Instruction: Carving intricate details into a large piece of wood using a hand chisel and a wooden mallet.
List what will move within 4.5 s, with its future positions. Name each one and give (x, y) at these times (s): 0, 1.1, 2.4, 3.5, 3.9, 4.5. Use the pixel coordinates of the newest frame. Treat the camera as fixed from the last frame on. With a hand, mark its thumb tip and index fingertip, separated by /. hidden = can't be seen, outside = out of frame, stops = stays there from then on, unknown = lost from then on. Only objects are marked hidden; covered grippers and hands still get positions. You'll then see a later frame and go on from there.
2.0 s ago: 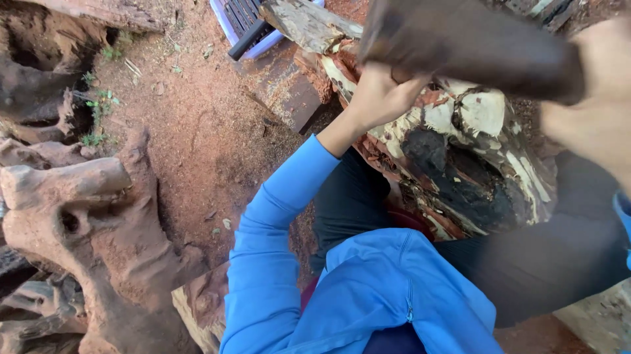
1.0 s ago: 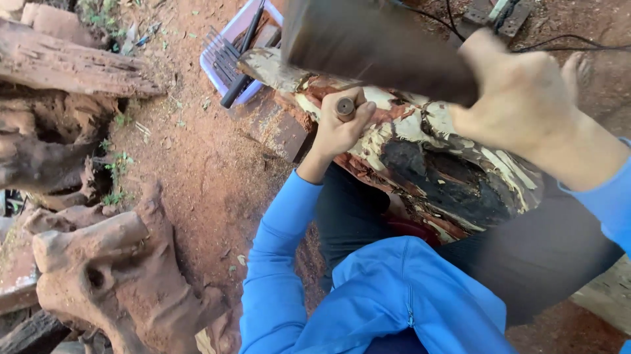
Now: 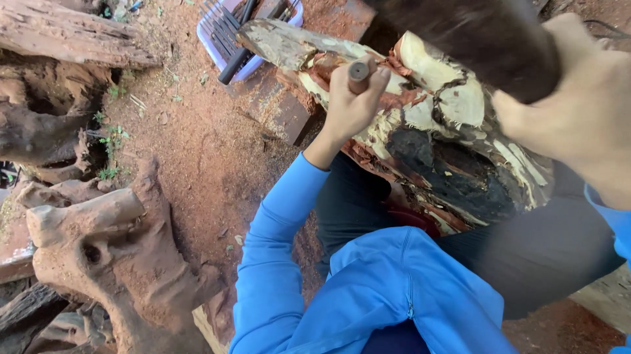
wooden-handled chisel: (358, 81) (413, 146) (401, 136) (418, 129) (416, 129) (388, 134)
dark wooden mallet: (478, 41) (564, 245) (594, 211) (606, 191) (603, 204) (467, 136)
left hand: (386, 73)/(374, 92) (469, 146)/(451, 141) (444, 125)/(428, 125) (470, 121)/(454, 122) (462, 128)/(456, 115) (419, 134)/(410, 127)
right hand: (502, 70)/(535, 50) (462, 260)/(467, 250) (500, 221)/(514, 213) (510, 231)/(512, 219) (515, 228)/(524, 215) (487, 197)/(510, 164)

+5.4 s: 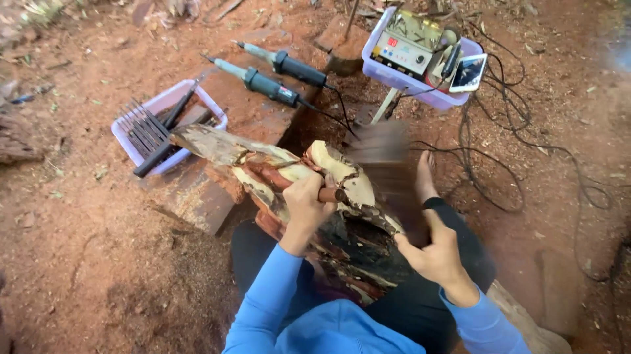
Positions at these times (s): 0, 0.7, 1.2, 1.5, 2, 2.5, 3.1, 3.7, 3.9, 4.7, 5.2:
wooden-handled chisel: (317, 195) (329, 200) (330, 197) (328, 194) (322, 192) (330, 196) (329, 201) (322, 194) (323, 194) (363, 227) (341, 209)
dark wooden mallet: (396, 187) (401, 190) (461, 218) (474, 241) (393, 185) (442, 193) (469, 235) (406, 176) (393, 187) (463, 214) (464, 238)
left hand: (330, 177)/(323, 191) (356, 200)/(348, 193) (357, 190)/(350, 184) (352, 188)/(344, 183) (342, 191)/(335, 185) (355, 199)/(342, 192) (354, 194)/(346, 189) (345, 186)/(335, 182) (343, 188)/(334, 184) (390, 218)/(379, 223) (359, 194)/(348, 203)
right hand: (396, 234)/(409, 220) (407, 247)/(413, 231) (424, 268)/(426, 255) (432, 249)/(438, 234) (404, 233)/(411, 217) (412, 237)/(414, 225) (428, 253)/(432, 240) (402, 233)/(401, 214) (404, 234)/(405, 220) (426, 269)/(429, 258) (426, 281)/(430, 268)

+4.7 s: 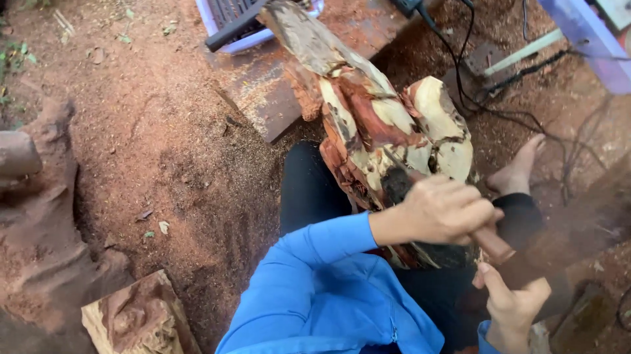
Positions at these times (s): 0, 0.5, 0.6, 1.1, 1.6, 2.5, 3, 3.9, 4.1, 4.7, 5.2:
wooden-handled chisel: (452, 206) (432, 174) (434, 171) (426, 183) (434, 187) (425, 177) (426, 176) (455, 228) (439, 187) (462, 214) (465, 195)
dark wooden mallet: (572, 231) (555, 255) (551, 261) (499, 202) (547, 252) (505, 205) (559, 265) (558, 298) (552, 304) (552, 318) (561, 326)
left hand: (497, 211)/(474, 210) (462, 165)/(445, 171) (460, 166)/(448, 166) (465, 193)/(441, 181) (477, 188)/(454, 195) (460, 178)/(451, 172) (462, 181)/(453, 178) (504, 260)/(485, 236) (495, 243)/(470, 207) (513, 241)/(500, 224) (522, 220)/(497, 205)
right hand: (486, 266)/(495, 257) (480, 278)/(491, 268) (477, 266)/(492, 257) (462, 255)/(485, 242) (470, 280)/(482, 271) (466, 257)/(481, 245) (477, 276)/(488, 272) (494, 313)/(500, 307) (495, 320)/(499, 315) (513, 338)/(517, 309) (540, 330)/(547, 308)

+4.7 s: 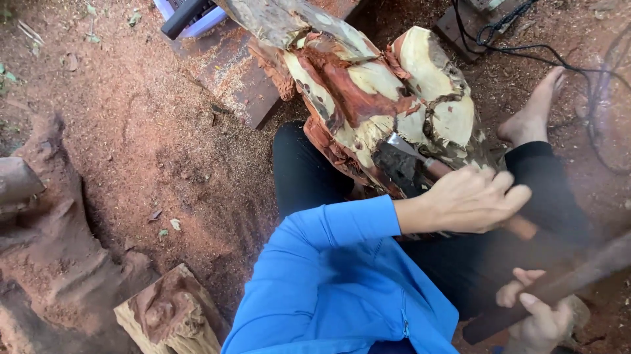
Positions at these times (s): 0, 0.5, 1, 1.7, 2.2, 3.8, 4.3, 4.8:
wooden-handled chisel: (461, 187) (461, 169) (463, 160) (464, 135) (466, 128) (459, 128) (450, 132) (447, 133)
dark wooden mallet: (572, 278) (581, 288) (579, 259) (605, 290) hidden (574, 167) (597, 175) (594, 156)
left hand: (520, 212)/(505, 193) (528, 191)/(498, 177) (517, 158)/(510, 156) (521, 139)/(508, 116) (509, 129)/(507, 107) (499, 125)/(491, 117) (486, 129)/(474, 125) (480, 135)/(470, 130)
right hand: (530, 302)/(533, 272) (558, 294)/(565, 270) (546, 259)/(528, 247) (620, 266)/(624, 247) unknown

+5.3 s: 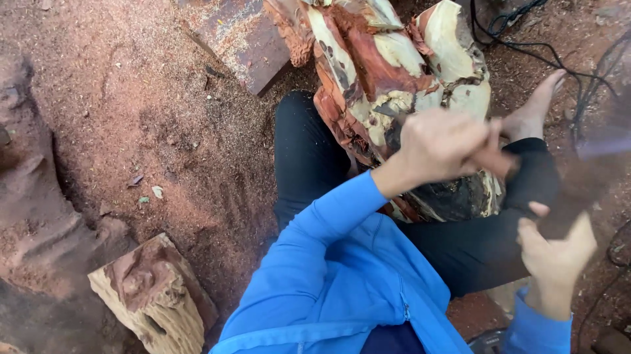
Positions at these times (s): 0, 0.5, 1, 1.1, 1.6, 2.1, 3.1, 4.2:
wooden-handled chisel: (456, 146) (472, 156) (455, 151) (447, 148) (470, 196) (469, 161) (477, 123) (472, 115)
dark wooden mallet: (587, 177) (597, 294) (567, 209) (584, 265) (580, 243) (589, 296) (586, 209) (597, 220)
left hand: (499, 124)/(480, 139) (524, 161)/(531, 147) (492, 161)/(492, 148) (492, 155)/(489, 140) (523, 189)/(500, 196) (513, 170)/(514, 168) (517, 124)/(506, 116) (502, 120)/(493, 110)
right hand: (529, 224)/(546, 208) (581, 279)/(600, 261) (505, 245)/(517, 233) (532, 255)/(549, 243) (500, 267)/(522, 244) (540, 288)/(557, 270) (558, 242)/(547, 221) (543, 225)/(556, 209)

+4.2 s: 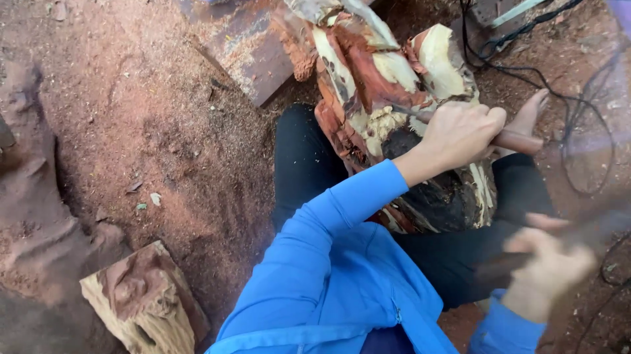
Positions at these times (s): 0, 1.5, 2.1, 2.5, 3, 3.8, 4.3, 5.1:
wooden-handled chisel: (463, 127) (438, 137) (458, 157) (464, 133) (453, 145) (452, 149) (452, 142) (452, 131)
dark wooden mallet: (582, 231) (538, 238) (563, 253) (562, 190) (560, 171) (546, 204) (564, 243) (588, 257)
left hand: (492, 133)/(483, 123) (461, 153)/(463, 139) (496, 172)/(491, 162) (503, 136)/(493, 125) (497, 144)/(479, 143) (486, 165)/(485, 153) (485, 151)/(484, 142) (507, 135)/(489, 126)
right hand: (531, 234)/(544, 220) (464, 248)/(474, 232) (508, 266)/(517, 249) (503, 243)/(516, 235) (488, 239)/(502, 226) (469, 247)/(483, 236) (494, 246)/(503, 232) (556, 254)/(598, 227)

